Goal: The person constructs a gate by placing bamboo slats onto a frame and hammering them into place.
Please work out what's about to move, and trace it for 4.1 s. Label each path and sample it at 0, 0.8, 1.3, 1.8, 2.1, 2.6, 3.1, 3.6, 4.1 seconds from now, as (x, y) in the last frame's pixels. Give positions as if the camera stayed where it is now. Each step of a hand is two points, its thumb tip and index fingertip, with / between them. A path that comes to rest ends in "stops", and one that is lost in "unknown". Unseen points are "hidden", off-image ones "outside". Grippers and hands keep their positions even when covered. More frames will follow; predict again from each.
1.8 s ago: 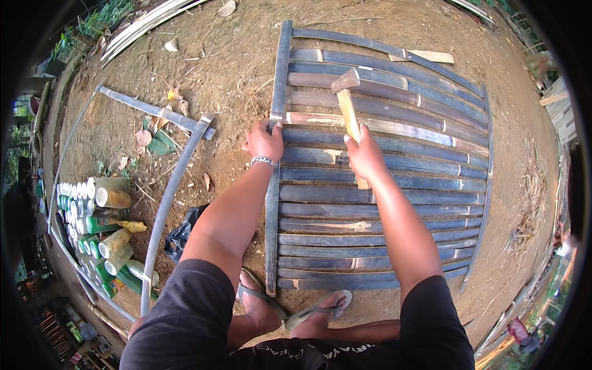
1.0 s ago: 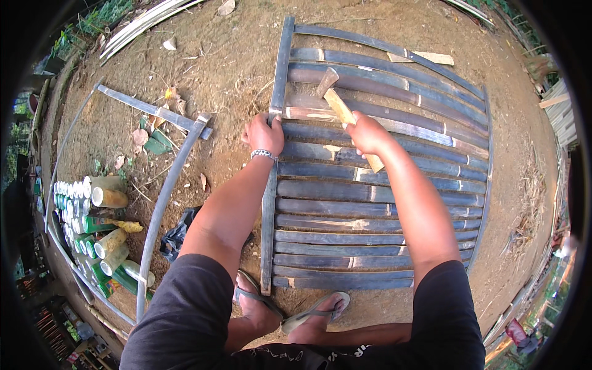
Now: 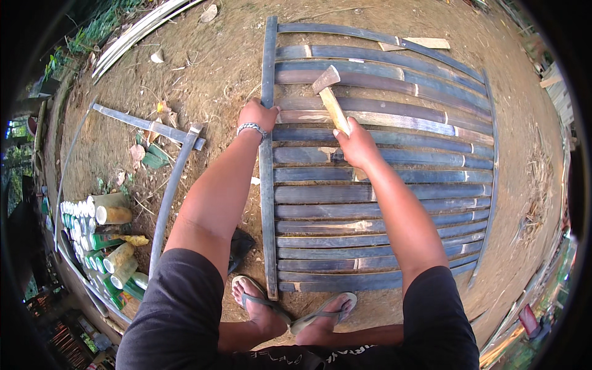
hatchet with wooden handle: (336, 111) (330, 108) (301, 110) (290, 100) (301, 112) (311, 104) (427, 230) (416, 222) (417, 222)
left hand: (278, 109)/(261, 109) (264, 112)/(259, 106) (269, 115)/(256, 111) (269, 115)/(256, 111) (273, 117)/(258, 113) (271, 117)/(256, 111) (256, 141)/(243, 127) (147, 158)/(147, 140) (145, 210)/(140, 190)
right hand: (336, 131)/(345, 124) (334, 134)/(345, 124) (318, 133)/(324, 121) (310, 123)/(316, 112) (317, 133)/(325, 122) (320, 132)/(332, 121) (424, 253)/(433, 247) (403, 238)/(407, 241) (402, 238)/(408, 240)

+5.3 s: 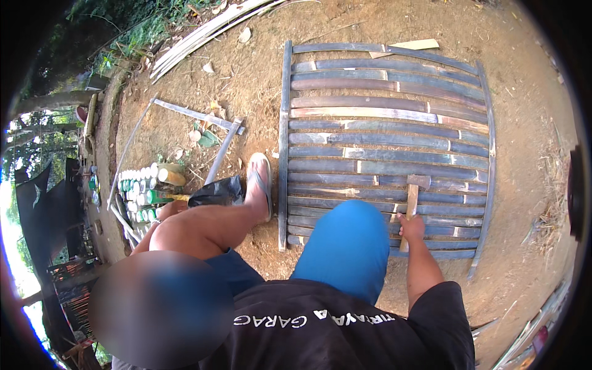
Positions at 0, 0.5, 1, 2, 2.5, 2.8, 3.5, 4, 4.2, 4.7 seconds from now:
hatchet with wooden handle: (413, 203) (425, 182) (375, 168) hidden hidden hidden hidden hidden (375, 165) (340, 115)
left hand: (188, 219)/(183, 211) (261, 127)/(257, 121) (296, 114)/(288, 113) (293, 112)/(290, 113) (294, 112)/(291, 112) (288, 108)/(287, 107) (296, 114)/(288, 110) (297, 114)/(292, 112) stops
right hand: (398, 215)/(407, 220) (423, 204)/(428, 197) (373, 188)/(386, 172) (311, 98)/(312, 89) (306, 100)/(309, 87) (306, 101)/(308, 89) (305, 74)/(309, 61) (334, 101)/(344, 87) (371, 180)/(387, 163) (329, 136)/(339, 132)

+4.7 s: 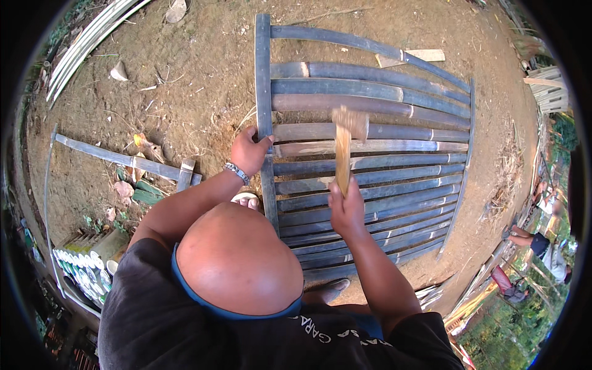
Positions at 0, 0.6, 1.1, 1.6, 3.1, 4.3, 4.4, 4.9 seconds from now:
hatchet with wooden handle: (343, 151) (308, 115) (345, 145) (321, 144) (310, 131) (289, 143) (281, 132) (295, 133)
left hand: (271, 138)/(264, 140) (273, 136)/(263, 142) (270, 133)/(258, 121) (269, 131)/(261, 116) (266, 133)/(259, 121) (266, 139)/(257, 147) stops
right hand: (334, 185)/(340, 173) (304, 149)/(315, 136) (336, 173)/(342, 169) (317, 176)/(326, 168) (307, 155)/(318, 148) (298, 167)/(308, 161) (291, 161)/(302, 152) (294, 160)/(305, 147)

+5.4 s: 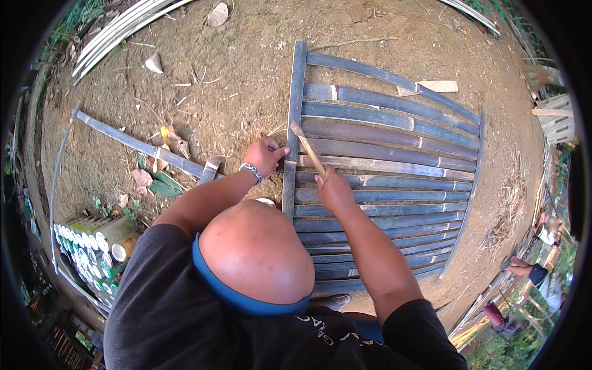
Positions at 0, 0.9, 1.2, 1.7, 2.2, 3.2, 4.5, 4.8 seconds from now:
hatchet with wooden handle: (310, 153) (345, 136) (342, 132) (322, 115) (323, 114) (312, 133) (342, 161) (349, 163)
left hand: (289, 152)/(277, 156) (293, 121)/(290, 115) (294, 121)/(291, 115) (291, 126)/(280, 128) (292, 128)/(275, 136) (292, 130)/(274, 137) (294, 99)/(290, 94) (289, 99)/(286, 94)
right hand: (315, 178)/(325, 173) (338, 163)/(347, 162) (336, 158)/(346, 155) (322, 149)/(332, 137) (325, 147)/(333, 144) (315, 159)/(326, 159) (331, 185)/(334, 189) (333, 186)/(336, 191)

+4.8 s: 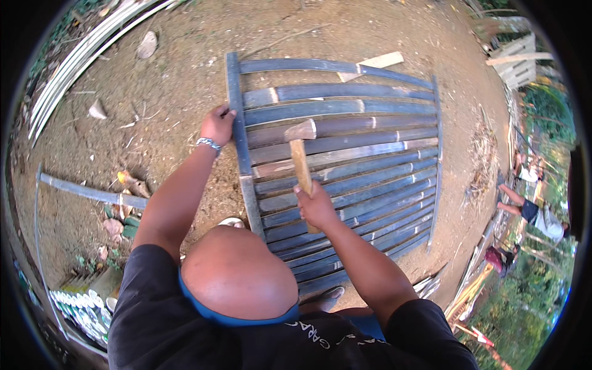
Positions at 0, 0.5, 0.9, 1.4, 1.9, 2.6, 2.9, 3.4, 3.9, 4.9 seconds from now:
hatchet with wooden handle: (302, 166) (302, 182) (305, 182) (307, 184) (307, 192) (310, 211) (311, 214) (321, 225) stops
left hand: (233, 112)/(230, 107) (238, 110)/(236, 107) (236, 110)/(234, 108) (236, 112)/(234, 108) (229, 119)/(223, 114) (232, 113)/(228, 111) (234, 112)/(230, 107) (233, 113)/(230, 107) (231, 111)/(227, 108) (249, 111)/(241, 101)
right hand: (295, 188)/(300, 192) (296, 204)/(301, 206) (299, 204)/(303, 206) (302, 205)/(307, 206) (295, 215)/(306, 210) (307, 244)/(320, 237) (310, 245)/(322, 236) (320, 232)/(332, 221) outside outside

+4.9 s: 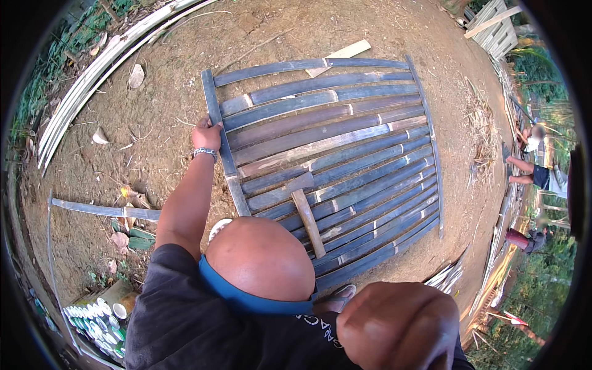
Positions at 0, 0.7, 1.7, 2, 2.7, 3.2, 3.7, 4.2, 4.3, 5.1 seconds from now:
left hand: (220, 123)/(213, 116) (200, 130)/(195, 127) (193, 330)/(195, 332) outside unknown
right hand: outside (460, 346)/outside unknown

